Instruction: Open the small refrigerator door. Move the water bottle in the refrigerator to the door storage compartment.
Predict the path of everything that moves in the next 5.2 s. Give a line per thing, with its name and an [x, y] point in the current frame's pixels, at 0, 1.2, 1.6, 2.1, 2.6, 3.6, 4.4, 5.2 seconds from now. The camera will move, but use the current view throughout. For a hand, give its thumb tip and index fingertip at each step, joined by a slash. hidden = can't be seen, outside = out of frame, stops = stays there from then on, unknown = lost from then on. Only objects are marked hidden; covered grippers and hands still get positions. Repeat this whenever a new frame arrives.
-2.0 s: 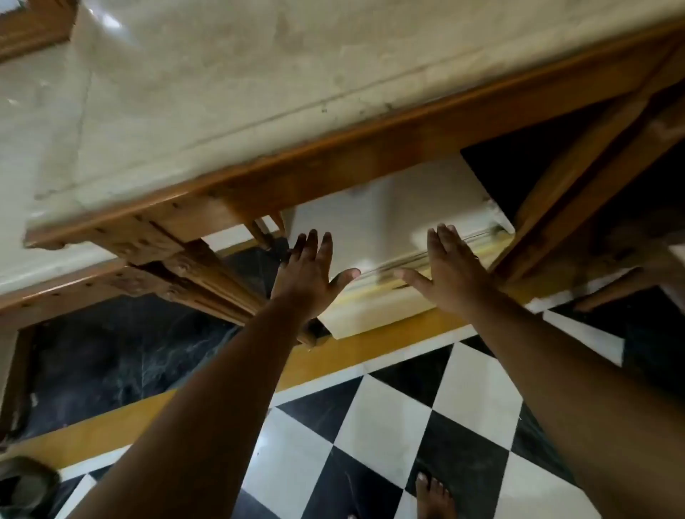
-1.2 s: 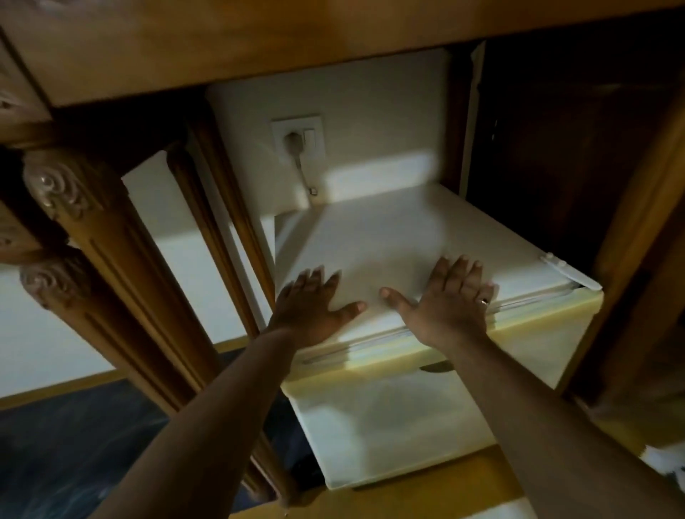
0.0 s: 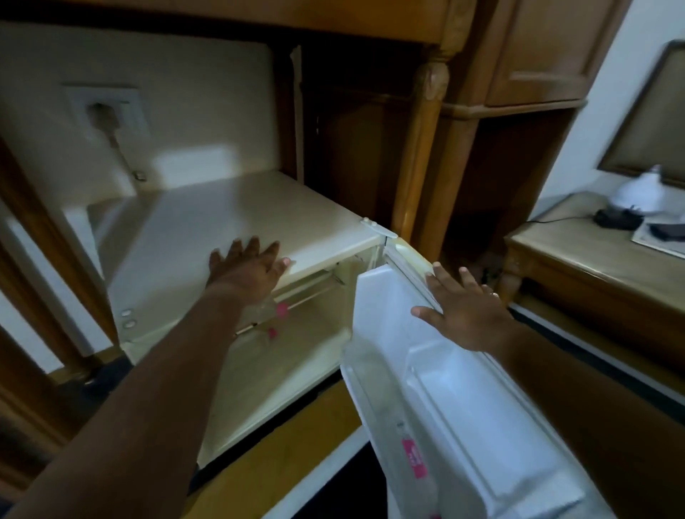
small refrigerator door: [460, 396] [501, 359] stops
clear water bottle with pink cap: [412, 455] [412, 455] [453, 414] [402, 360] [388, 346] stops
clear water bottle with pink cap: [260, 315] [260, 315] [260, 315] [260, 315] [260, 315] [264, 313] [418, 353] [418, 362]
right hand: [414, 308]/[428, 272] [455, 434]/[485, 446] [445, 410]/[466, 434] [402, 359]/[420, 336] [388, 342]/[411, 325] [286, 311]/[285, 312] [421, 328]/[426, 319] [305, 350]/[314, 336]

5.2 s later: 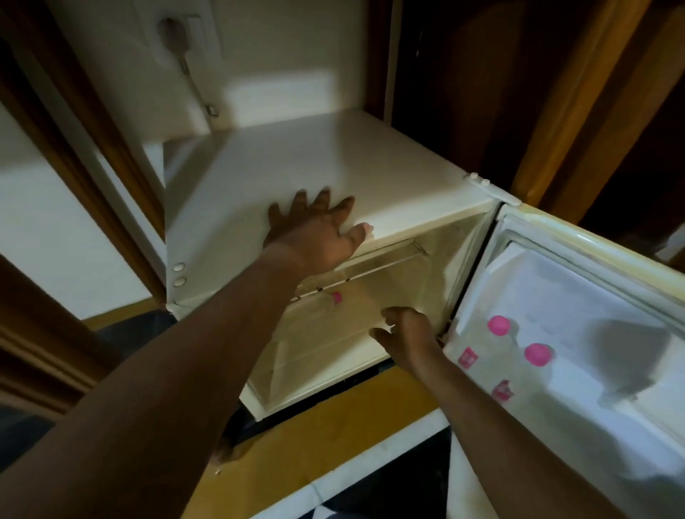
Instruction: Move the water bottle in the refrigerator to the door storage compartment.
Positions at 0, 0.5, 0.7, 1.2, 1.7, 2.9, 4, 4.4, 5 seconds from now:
small refrigerator door: [578, 375] [578, 375] [578, 375] [578, 375] [578, 375] [578, 375] [578, 375] [578, 375] [669, 405]
clear water bottle with pink cap: [308, 310] [320, 323] [324, 328] [333, 338] [429, 359] [552, 427] [565, 426] stops

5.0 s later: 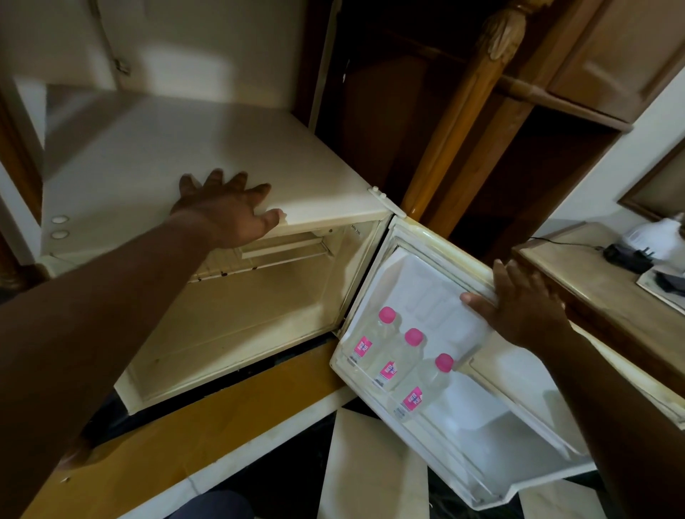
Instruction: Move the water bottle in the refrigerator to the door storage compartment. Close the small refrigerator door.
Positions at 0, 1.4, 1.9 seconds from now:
small refrigerator door: [482, 369] [244, 332] [262, 292]
left hand: [281, 211]/[266, 180] [220, 204]/[184, 166] [217, 202]/[186, 165]
right hand: [464, 295]/[498, 262] [230, 248]/[284, 198] [202, 224]/[260, 176]

